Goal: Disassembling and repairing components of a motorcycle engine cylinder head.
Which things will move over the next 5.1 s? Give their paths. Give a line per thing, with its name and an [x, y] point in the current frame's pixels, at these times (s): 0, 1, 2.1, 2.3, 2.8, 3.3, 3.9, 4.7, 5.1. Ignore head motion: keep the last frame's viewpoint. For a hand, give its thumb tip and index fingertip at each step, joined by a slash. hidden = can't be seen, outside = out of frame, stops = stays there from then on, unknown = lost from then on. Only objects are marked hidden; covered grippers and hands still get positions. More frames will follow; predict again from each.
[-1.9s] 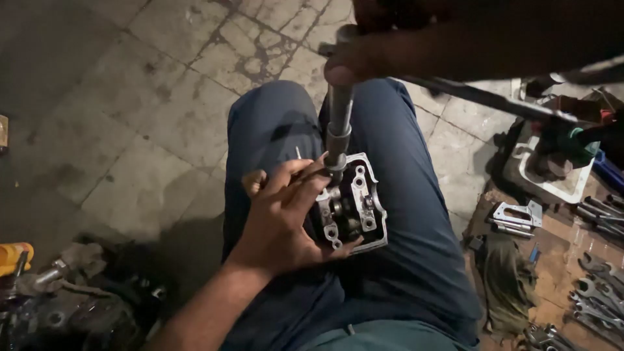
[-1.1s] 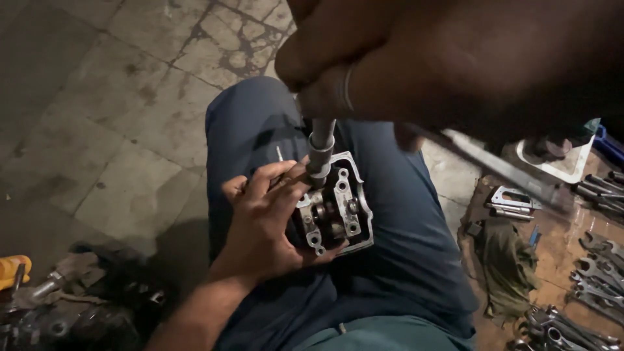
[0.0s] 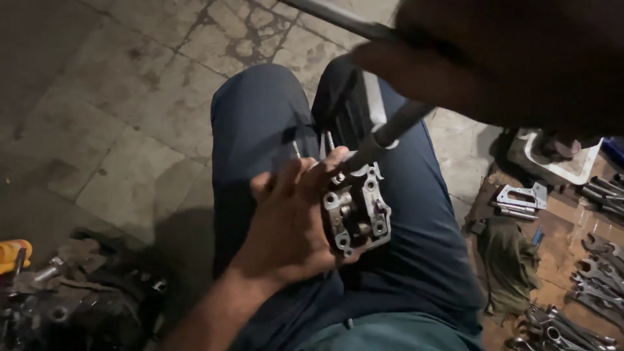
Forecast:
motorcycle cylinder head: [353, 208] [361, 199] [345, 202] [345, 201] [344, 205] [343, 203] [344, 200] [338, 205] [332, 208]
C-clamp valve spring compressor: [385, 132] [400, 129] [322, 145] [330, 142] [350, 125] [309, 139] [348, 104] [358, 103] [376, 91]
left hand: [367, 250]/[339, 152] [369, 243]/[350, 154] [360, 235]/[315, 147] [359, 246]/[337, 161] [362, 237]/[318, 152] [362, 240]/[314, 154] [362, 237]/[321, 161] [365, 234]/[333, 167] [363, 244]/[327, 159]
right hand: [401, 87]/[389, 55] [580, 146]/[522, 94] [331, 60]/[272, 45] [411, 99]/[321, 71] outside/[415, 25] [270, 88]/[251, 93] outside [387, 31]/[357, 1] [400, 59]/outside

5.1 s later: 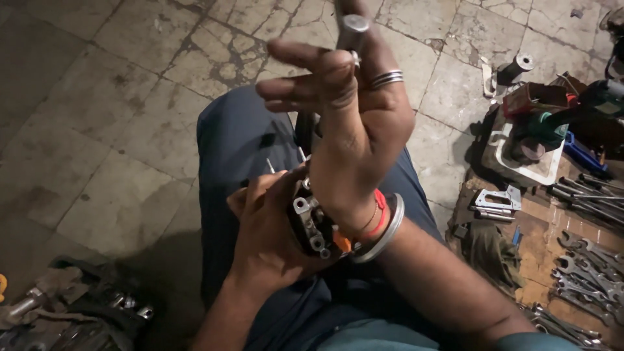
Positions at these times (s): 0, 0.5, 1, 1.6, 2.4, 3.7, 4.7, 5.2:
motorcycle cylinder head: [314, 214] [327, 216] [324, 215] [313, 218] [311, 221] [323, 211] [276, 212] [258, 165]
C-clamp valve spring compressor: [336, 98] [320, 111] [327, 112] [321, 118] [323, 105] [326, 105] [442, 30] [475, 168]
left hand: [346, 247]/[306, 169] [350, 241]/[294, 174] [348, 242]/[295, 177] [346, 245]/[303, 177] [344, 249]/[301, 175] [345, 243]/[292, 164] [312, 234]/[244, 197] [307, 184]/[216, 148]
right hand: [349, 68]/[336, 15] [349, 21]/[300, 30] [380, 23]/[297, 96] [349, 64]/[307, 24] [311, 83]/[328, 9] [383, 2]/[315, 53] [496, 22]/[471, 40] [536, 95]/[519, 103]

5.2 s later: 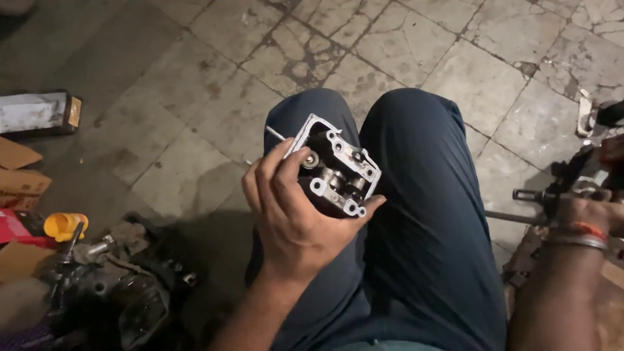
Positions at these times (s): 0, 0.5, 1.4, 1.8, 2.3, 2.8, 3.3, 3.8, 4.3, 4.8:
motorcycle cylinder head: [333, 171] [330, 174] [311, 178] [306, 175] [300, 183] [344, 192] [301, 217] [291, 213] [281, 209] [270, 204]
C-clamp valve spring compressor: [551, 205] [517, 207] [467, 210] [483, 217] [460, 179] stops
left hand: [376, 197]/[300, 149] [386, 205]/[300, 169] [339, 138]/[313, 130] [310, 124]/[302, 120] [295, 130]/[285, 122] [321, 208]/[299, 188] [312, 243]/[255, 175] unknown

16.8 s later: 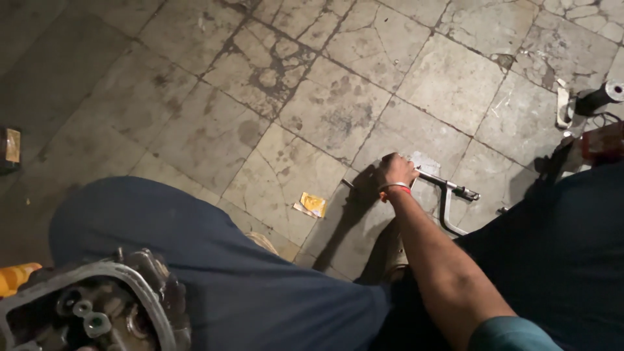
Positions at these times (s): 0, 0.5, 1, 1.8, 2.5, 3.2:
motorcycle cylinder head: hidden hidden [117, 340] [211, 290] [254, 290] [245, 297]
dark coil valve spring: hidden hidden [92, 320] [210, 260] [274, 288] [271, 294]
small round metal spring retainer: hidden [361, 130] [332, 91] [304, 198] [351, 259] [302, 279]
right hand: [382, 164]/[386, 161] [360, 130]/[363, 128] [333, 89]/[335, 88] [315, 202]/[308, 190] [360, 264]/[357, 247] [311, 290]/[310, 272]

